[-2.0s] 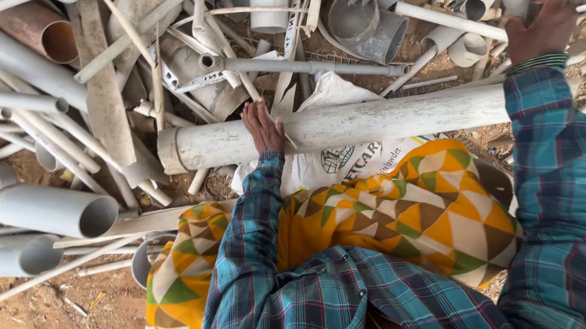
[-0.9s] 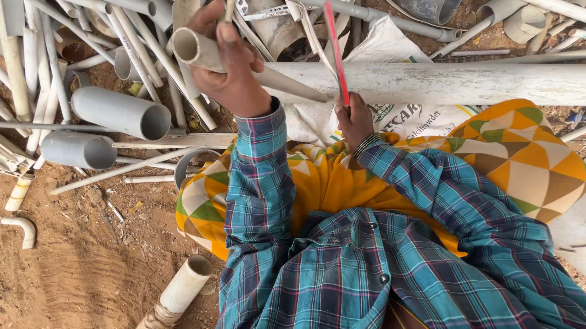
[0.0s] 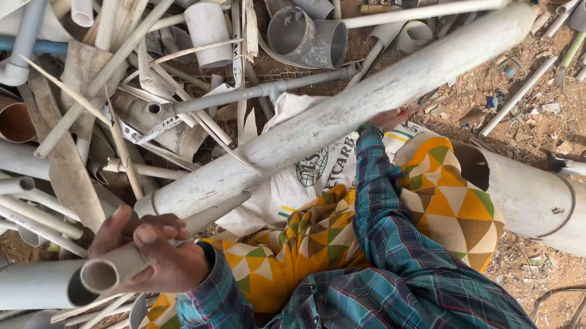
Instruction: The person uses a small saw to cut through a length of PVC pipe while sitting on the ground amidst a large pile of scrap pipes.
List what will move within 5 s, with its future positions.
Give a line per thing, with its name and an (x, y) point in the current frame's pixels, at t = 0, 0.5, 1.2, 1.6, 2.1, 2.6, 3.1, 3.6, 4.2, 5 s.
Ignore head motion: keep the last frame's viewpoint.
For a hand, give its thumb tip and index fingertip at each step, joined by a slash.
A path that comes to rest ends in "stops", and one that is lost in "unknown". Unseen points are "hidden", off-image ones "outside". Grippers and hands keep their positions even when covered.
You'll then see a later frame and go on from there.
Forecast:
narrow grey PVC pipe: (174, 233) (182, 253) (117, 317) (129, 296) (101, 316) (101, 316) outside outside outside (105, 308)
small red saw blade: (421, 108) (413, 31) (199, 164) (203, 183) (245, 149) (221, 146) (230, 104) outside outside (197, 177)
long wide white PVC pipe: (343, 113) (302, 94) (313, 74) stops
left hand: (134, 233)/(112, 221) outside outside/(56, 326) outside/(64, 318) outside outside outside outside/(53, 313) outside outside
right hand: (398, 90)/(398, 91) (397, 40)/(408, 39) (246, 197)/(238, 177) (255, 199)/(245, 183) (258, 183)/(255, 165) (250, 182)/(245, 162) (256, 136)/(256, 116) outside outside (241, 200)/(237, 190)

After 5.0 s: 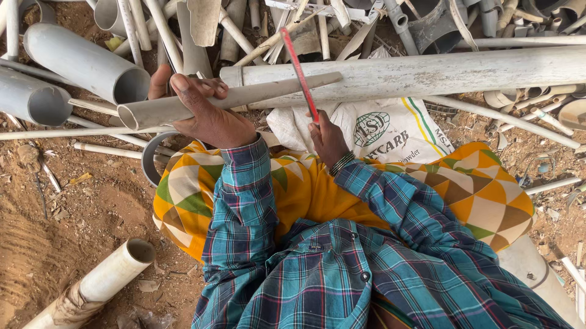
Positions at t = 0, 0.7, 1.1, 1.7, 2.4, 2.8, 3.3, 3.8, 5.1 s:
narrow grey PVC pipe: (233, 97) (243, 105) (241, 104) (236, 106) (226, 102) (220, 100) (217, 102) (218, 102) (211, 100)
small red saw blade: (300, 76) (312, 67) (323, 80) (332, 89) (306, 82) (308, 80) (331, 86) (308, 75) (272, 87)
left hand: (178, 79)/(164, 71) (205, 86)/(185, 72) (208, 87)/(193, 74) (198, 94)/(190, 77) (181, 81)/(173, 69) (161, 77)/(139, 69) (158, 79)/(136, 69) (164, 77)/(145, 68) (151, 84)/(142, 64)
right hand: (319, 120)/(320, 111) (315, 120)/(314, 111) (317, 120)/(317, 115) (319, 123)/(316, 121) (312, 125)/(311, 117) (311, 124)/(310, 117) (311, 122)/(312, 119) (302, 121)/(300, 117) (297, 128)/(295, 120)

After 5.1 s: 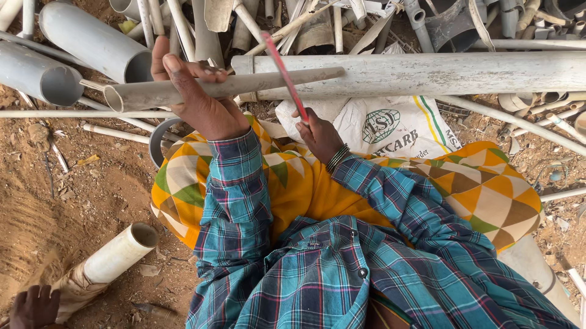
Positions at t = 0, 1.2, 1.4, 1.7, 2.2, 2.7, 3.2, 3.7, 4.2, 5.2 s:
narrow grey PVC pipe: (227, 86) (246, 78) (247, 77) (247, 70) (248, 59) (247, 53) (246, 54) (258, 66) (277, 82) (281, 102)
small red saw blade: (287, 79) (343, 68) (336, 64) (354, 72) (324, 56) (324, 54) (359, 68) (347, 62) (327, 47) (332, 73)
left hand: (170, 65)/(161, 45) (207, 55)/(182, 43) (223, 53)/(201, 38) (284, 47)/(272, 31) (286, 46)/(282, 29) (288, 42)/(288, 24) (284, 38)/(286, 21) (294, 51)/(295, 33) (311, 75)/(314, 59) (331, 81)/(330, 68)
right hand: (309, 122)/(307, 113) (331, 110)/(333, 106) (328, 108)/(327, 104) (331, 105)/(332, 105) (324, 107)/(324, 102) (329, 102)/(328, 95) (338, 96)/(339, 95) (332, 100)/(332, 97) (333, 103)/(332, 97) (344, 116)/(342, 109)

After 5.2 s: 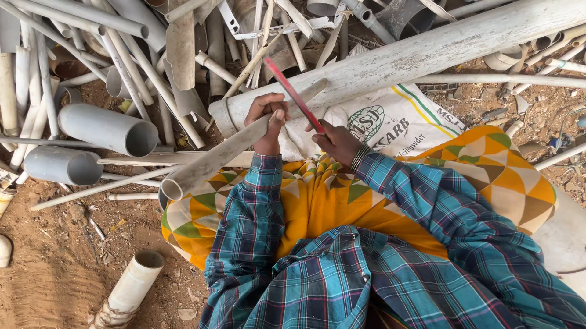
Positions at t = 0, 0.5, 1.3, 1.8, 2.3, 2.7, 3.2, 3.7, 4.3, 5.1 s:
narrow grey PVC pipe: (245, 138) (244, 130) (231, 114) (236, 91) (244, 92) (256, 88) (241, 100) (229, 106) (231, 112) (232, 110)
small red saw blade: (294, 95) (336, 96) (324, 87) (322, 78) (320, 81) (320, 82) (317, 83) (292, 88) (293, 95) (307, 87)
left hand: (282, 107)/(279, 96) (279, 103)/(277, 92) (262, 88)/(258, 78) (269, 74)/(269, 74) (277, 75)/(278, 76) (292, 75)/(293, 76) (274, 81)/(276, 81) (248, 84)/(246, 77) (255, 86)/(252, 80) (249, 89)/(246, 81)
right hand: (317, 130)/(316, 123) (329, 131)/(329, 131) (322, 117)/(325, 118) (314, 97)/(317, 98) (314, 100)/(317, 99) (314, 100)/(318, 100) (310, 97)/(312, 98) (304, 112)/(308, 105) (315, 133)/(317, 126) (321, 131)/(324, 107)

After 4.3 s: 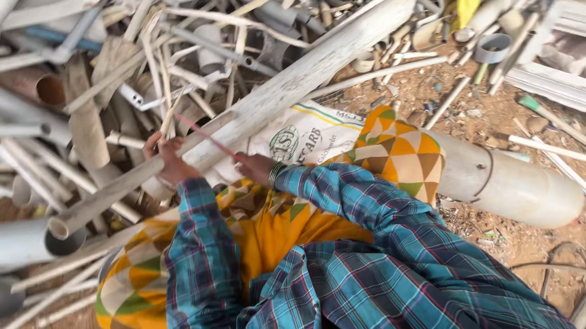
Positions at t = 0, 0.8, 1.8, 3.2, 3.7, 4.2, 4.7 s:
narrow grey PVC pipe: (146, 171) (145, 167) (157, 187) (164, 179) stops
small red saw blade: (209, 139) (219, 128) (206, 148) (211, 136) (226, 120) (245, 113) (238, 117)
left hand: (163, 140)/(159, 136) (157, 144)/(151, 138) (163, 159)/(160, 154) (157, 164)/(156, 159) stops
right hand: (242, 165)/(241, 159) (246, 162)/(242, 141) (244, 168)/(236, 151) (244, 156)/(242, 143) (247, 151)/(246, 143) (249, 148)/(251, 139) (245, 150)/(248, 146)

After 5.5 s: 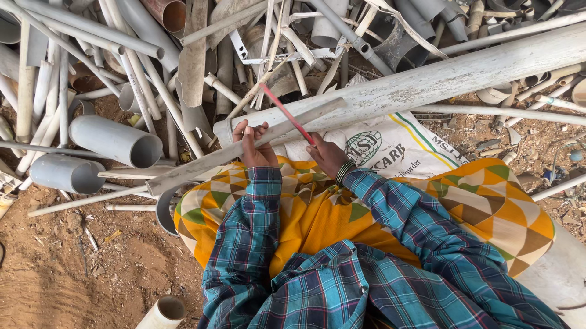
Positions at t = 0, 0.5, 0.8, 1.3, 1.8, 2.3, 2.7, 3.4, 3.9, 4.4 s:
small red saw blade: (287, 114) (306, 108) (277, 129) (277, 125) (294, 113) (308, 100) (281, 124) (340, 104) (319, 104) (326, 104)
right hand: (311, 143)/(314, 133) (317, 142)/(321, 135) (312, 146)/(314, 139) (310, 151)/(312, 145) (315, 145)/(318, 138) (318, 138)/(323, 131) (308, 149)/(311, 143) (330, 139)/(333, 139) (324, 138)/(327, 136) (322, 138)/(323, 135)

